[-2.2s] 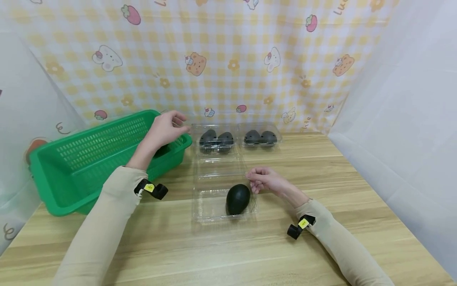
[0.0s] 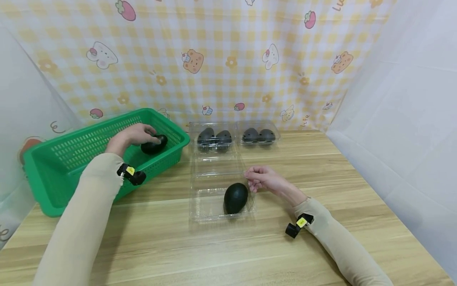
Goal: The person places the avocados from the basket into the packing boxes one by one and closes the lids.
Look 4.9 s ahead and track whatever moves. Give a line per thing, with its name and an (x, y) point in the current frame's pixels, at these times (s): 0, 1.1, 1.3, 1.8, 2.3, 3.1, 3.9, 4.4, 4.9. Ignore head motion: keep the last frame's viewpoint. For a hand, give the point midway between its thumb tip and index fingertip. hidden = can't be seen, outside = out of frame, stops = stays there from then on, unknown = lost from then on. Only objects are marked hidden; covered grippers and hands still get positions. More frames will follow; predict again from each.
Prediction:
dark avocado: (154, 144) (158, 151) (158, 151) (160, 147) (160, 142) (164, 139) (166, 139) (167, 137) (172, 139)
left hand: (154, 138) (157, 148) (156, 148) (156, 143) (157, 137) (162, 135) (164, 134) (165, 133) (169, 134)

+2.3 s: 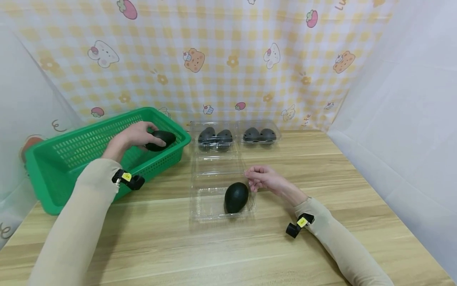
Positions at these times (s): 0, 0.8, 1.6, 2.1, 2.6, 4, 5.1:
dark avocado: (161, 141) (166, 138) (168, 138) (168, 136) (174, 138) (179, 144) (195, 161)
left hand: (158, 136) (162, 134) (165, 133) (166, 132) (170, 133) (176, 141) (192, 159)

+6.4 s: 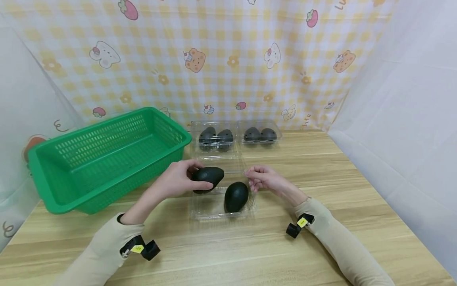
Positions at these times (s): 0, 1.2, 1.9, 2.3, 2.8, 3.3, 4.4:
dark avocado: (208, 179) (215, 188) (216, 189) (215, 190) (214, 191) stops
left hand: (205, 178) (214, 190) (214, 192) (214, 193) (213, 195) (213, 190) (198, 172)

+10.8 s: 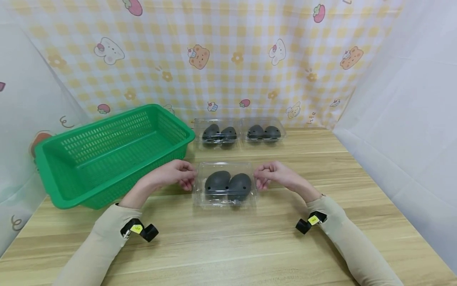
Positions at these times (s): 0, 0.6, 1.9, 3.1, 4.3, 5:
dark avocado: (218, 184) (217, 175) (216, 169) stops
clear plastic clamshell box: (226, 185) (225, 177) (224, 170) stops

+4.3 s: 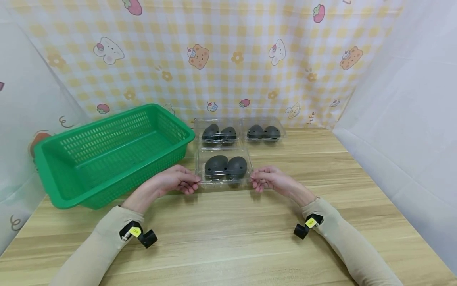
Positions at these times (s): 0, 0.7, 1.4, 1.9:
left hand: (196, 184) (196, 183) (194, 177) (194, 174)
right hand: (249, 180) (248, 179) (244, 175) (243, 172)

